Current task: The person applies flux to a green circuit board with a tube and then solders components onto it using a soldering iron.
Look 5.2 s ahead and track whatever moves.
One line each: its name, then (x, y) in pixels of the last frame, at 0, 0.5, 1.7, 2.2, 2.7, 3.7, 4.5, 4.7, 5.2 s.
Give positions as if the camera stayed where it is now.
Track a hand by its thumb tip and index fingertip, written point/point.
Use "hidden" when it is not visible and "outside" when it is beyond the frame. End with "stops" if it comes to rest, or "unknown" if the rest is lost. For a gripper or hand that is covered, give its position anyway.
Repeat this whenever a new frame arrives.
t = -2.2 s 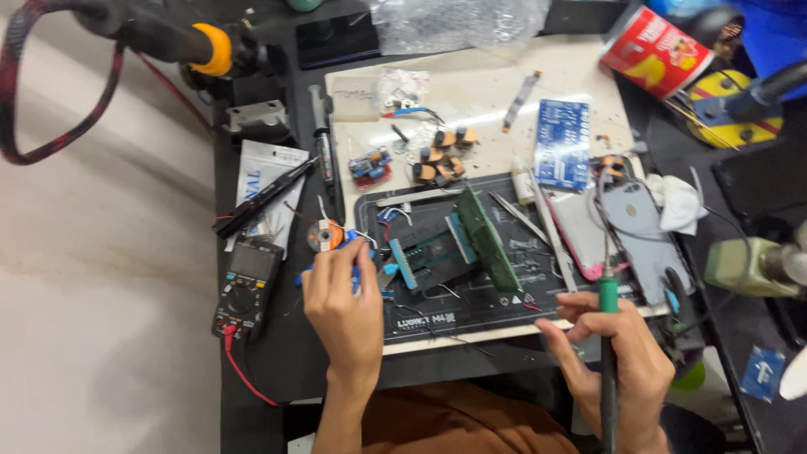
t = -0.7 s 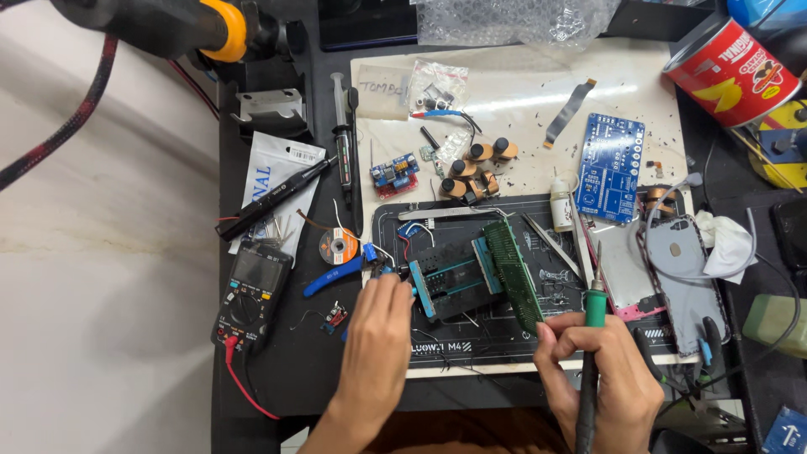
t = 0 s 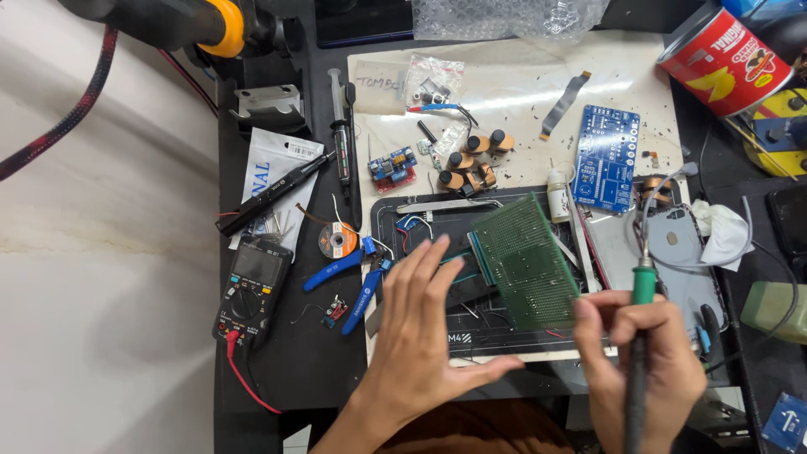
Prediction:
green perforated circuit board: (526, 264) (493, 277) (483, 274) stops
soldering iron with green collar: (641, 328) (588, 345) (589, 332) (612, 264) (604, 233) (566, 296) (569, 300) (570, 304) (573, 307)
small white flux bottle: (557, 197) (557, 197) (557, 197) (557, 197) (561, 197) (510, 266) (514, 270) (515, 273) (519, 278)
black and teal circuit board holder: (467, 270) (496, 270) (457, 270) stops
left hand: (518, 364)/(456, 261) (487, 347)/(488, 243) (372, 244)/(355, 243) (368, 237)/(361, 240) (420, 256)/(415, 245) (434, 290)/(433, 277) stops
right hand: (584, 304)/(615, 331) (542, 323)/(570, 334) (591, 369)/(582, 328) (560, 236)/(592, 242) (565, 213)/(589, 208) (523, 281)/(555, 295) (522, 282)/(556, 298) (527, 286)/(557, 302) (528, 291)/(558, 307)

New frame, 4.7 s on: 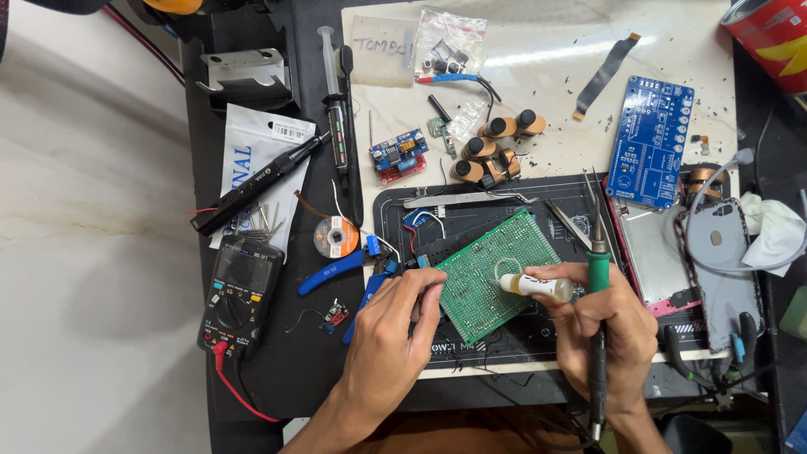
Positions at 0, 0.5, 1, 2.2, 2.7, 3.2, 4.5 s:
soldering iron with green collar: (598, 315) (601, 318) (602, 323) (621, 334) (613, 304) (650, 310) (590, 330)
small white flux bottle: (537, 288) (541, 292) (543, 297) (561, 302) (556, 270) (595, 266) (580, 266)
left hand: (439, 292)/(438, 277) (439, 289)/(437, 275) (439, 288)/(437, 273) (438, 285)/(437, 271) (437, 285)/(436, 270) (432, 287)/(431, 269) (421, 276)/(443, 248)
right hand: (546, 290)/(582, 313) (547, 294)/(583, 318) (550, 300)/(586, 328) (567, 306)/(605, 335) (558, 274)/(592, 307) (581, 291)/(628, 295) (550, 316)/(552, 295)

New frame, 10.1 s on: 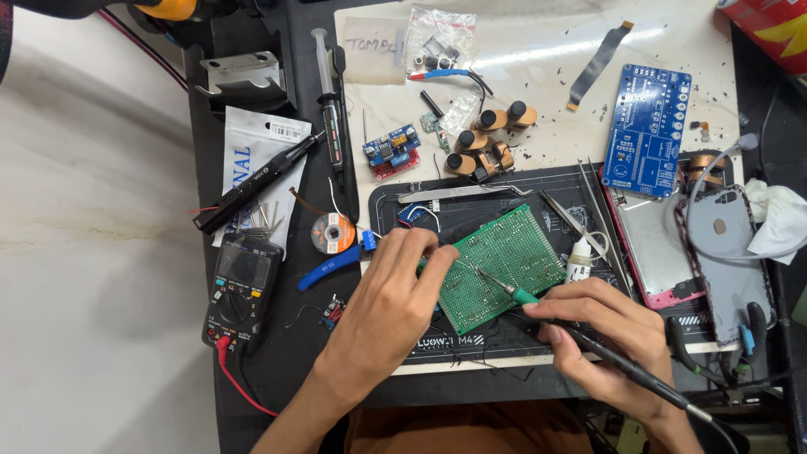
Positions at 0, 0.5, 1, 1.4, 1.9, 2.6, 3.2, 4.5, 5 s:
left hand: (425, 281)/(448, 249) (429, 282)/(451, 248) (436, 287)/(457, 257) (444, 295)/(466, 259) (442, 289)/(460, 262) (418, 288)/(437, 265) (442, 296)/(446, 289) (445, 286)/(441, 282) (442, 287)/(441, 285)
right hand: (555, 329)/(536, 306) (558, 330)/(540, 307) (558, 331)/(540, 309) (561, 335)/(544, 311) (564, 339)/(545, 314) stops

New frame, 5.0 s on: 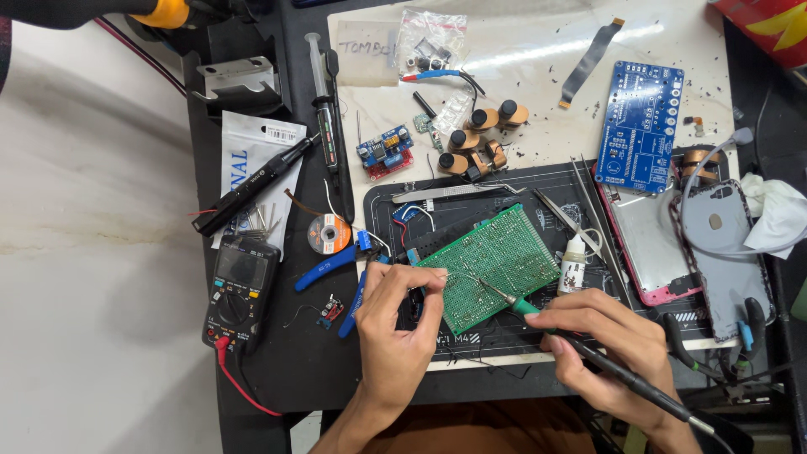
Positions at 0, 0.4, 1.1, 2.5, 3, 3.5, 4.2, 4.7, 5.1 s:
soldering iron with green collar: (577, 346) (576, 345) (575, 346) (587, 365) (563, 383) (553, 381) (568, 376) (582, 355) (573, 364)
left hand: (438, 286)/(436, 283) (437, 283)/(435, 279) (440, 288)/(438, 285) (451, 300)/(450, 297) (447, 298)/(445, 295) (441, 294)/(437, 291) (446, 295)/(442, 294) stops
right hand: (556, 340)/(539, 314) (556, 340)/(538, 314) (552, 341)/(538, 315) (564, 356)/(548, 331) (542, 372)/(528, 340) (535, 362)/(521, 336) (546, 364)/(538, 336) (563, 350)/(551, 323) (555, 356)/(549, 329)

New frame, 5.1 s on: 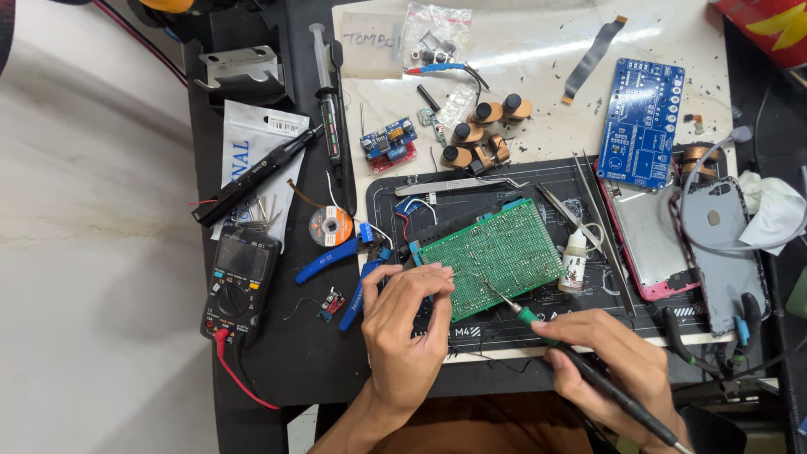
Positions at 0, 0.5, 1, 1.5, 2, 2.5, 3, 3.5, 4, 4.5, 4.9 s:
soldering iron with green collar: (574, 358) (554, 375) (555, 375) (556, 376) (554, 375) (556, 376) (577, 358) (569, 365) (565, 372) (564, 366) (574, 372)
right hand: (555, 350)/(550, 324) (535, 362)/(525, 330) (539, 367)/(527, 331) (539, 365)/(526, 332) (538, 365)/(529, 330) (538, 360)/(531, 329) (553, 347)/(546, 321) (551, 355)/(543, 329) (543, 358)/(539, 333) (543, 354)/(537, 326) (555, 360)/(550, 334)

